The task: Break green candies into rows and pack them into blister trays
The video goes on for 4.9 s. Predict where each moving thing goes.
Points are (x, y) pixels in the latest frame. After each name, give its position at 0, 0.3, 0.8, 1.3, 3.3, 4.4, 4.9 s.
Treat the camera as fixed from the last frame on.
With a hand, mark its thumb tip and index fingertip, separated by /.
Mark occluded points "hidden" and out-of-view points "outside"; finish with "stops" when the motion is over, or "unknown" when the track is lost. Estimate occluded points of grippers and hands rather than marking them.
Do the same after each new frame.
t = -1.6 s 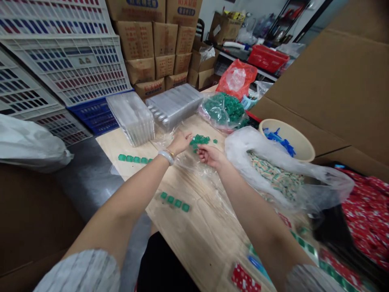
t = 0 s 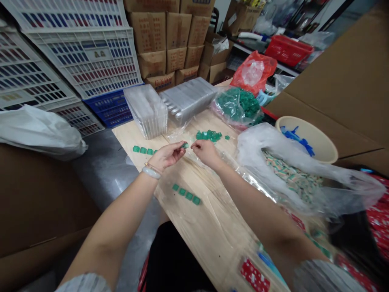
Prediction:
green square candy: (185, 146) (186, 151) (178, 154) (170, 184) hidden hidden hidden
clear blister strip of green candies: (183, 192) (183, 192) (183, 192) (183, 192) hidden outside outside
clear blister strip of green candies: (148, 152) (148, 152) (148, 152) (148, 152) (321, 240) (355, 281) outside
left hand: (183, 144)/(185, 143) (186, 149)/(187, 147) (179, 156)/(179, 152) (171, 187)/(175, 185) (323, 258)/(333, 265) (349, 288)/(358, 287) outside
right hand: (192, 148)/(192, 149) (189, 149)/(190, 151) (194, 154)/(190, 156) (206, 145)/(201, 143) unknown

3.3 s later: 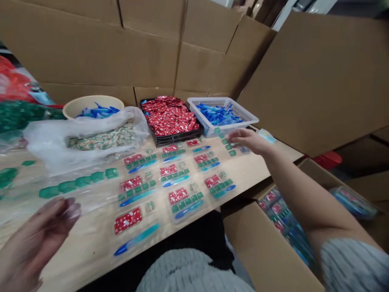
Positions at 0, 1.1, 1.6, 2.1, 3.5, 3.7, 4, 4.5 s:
clear blister strip of green candies: (225, 142) (206, 144) (201, 147) stops
clear blister strip of green candies: (81, 182) (141, 164) (132, 175) (115, 219) (180, 221) (150, 209) (135, 196) (131, 159)
clear blister tray with red packet: (135, 229) (135, 229) (135, 229) (135, 229) (179, 216) (150, 202) (138, 191) (136, 156)
clear blister tray with red packet: (186, 201) (186, 201) (186, 201) (186, 201) (182, 234) hidden hidden hidden
clear blister tray with red packet: (137, 189) (137, 189) (137, 189) (137, 189) (137, 189) (137, 189) (140, 206) hidden
clear blister tray with red packet: (140, 161) (140, 161) (140, 161) (140, 161) (140, 161) (140, 161) (140, 161) (143, 168)
left hand: (78, 194)/(76, 194) (126, 180)/(125, 176) (120, 187)/(118, 187) (96, 232)/(100, 214) (167, 210)/(164, 205) unknown
right hand: (230, 140)/(229, 137) (202, 148)/(199, 143) (178, 162)/(174, 151) (150, 209)/(146, 210) (186, 204)/(187, 197) (162, 192)/(164, 189) (143, 182)/(151, 180) (139, 148)/(144, 150)

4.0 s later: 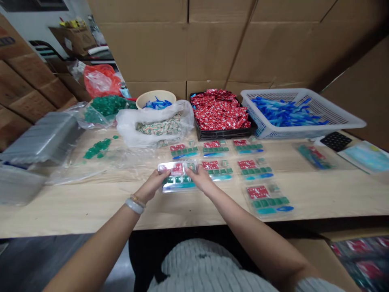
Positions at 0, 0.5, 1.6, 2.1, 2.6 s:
clear blister strip of green candies: (179, 179) (181, 147) (221, 172) (225, 141) (214, 145)
clear blister tray with red packet: (179, 176) (181, 145) (221, 170) (223, 140) (212, 145)
clear blister tray with red packet: (216, 170) (216, 170) (220, 185) hidden hidden
clear blister tray with red packet: (215, 148) (215, 148) (215, 148) (221, 153) (211, 160)
left hand: (173, 171)/(175, 170) (175, 142)/(178, 141) (215, 161)/(219, 161) (219, 132)/(223, 135) (208, 132)/(211, 140)
right hand: (185, 169)/(191, 170) (186, 138)/(189, 141) (228, 161)/(223, 165) (233, 130)/(229, 136) (220, 133)/(216, 142)

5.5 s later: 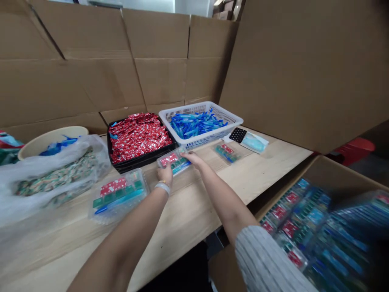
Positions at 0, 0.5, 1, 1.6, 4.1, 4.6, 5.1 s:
clear blister tray with red packet: (175, 163) (233, 149) (219, 180) (116, 186) (94, 200) (190, 178) (281, 157)
clear blister tray with red packet: (227, 152) (228, 160) (220, 166) hidden hidden hidden hidden
right hand: (182, 155)/(182, 155) (243, 144)/(238, 146) (225, 184)/(231, 167) (109, 178)/(120, 182) (122, 203)/(121, 209) unknown

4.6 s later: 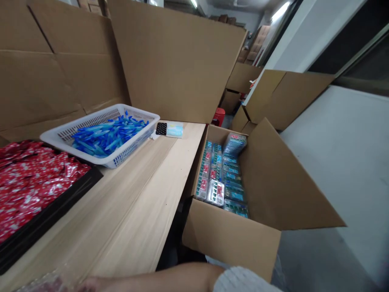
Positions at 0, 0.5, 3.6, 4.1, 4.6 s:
clear blister tray with red packet: (141, 196) (201, 134) (221, 131) (222, 131) (224, 129)

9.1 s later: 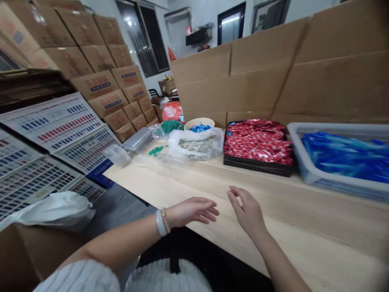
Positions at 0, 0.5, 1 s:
empty clear plastic bag: (170, 166) (170, 166) (175, 174)
left hand: (211, 200)/(217, 206) (152, 174)/(155, 172) (157, 183)/(160, 178)
right hand: (233, 196)/(230, 192) (167, 166)/(167, 160) (182, 161)/(182, 157)

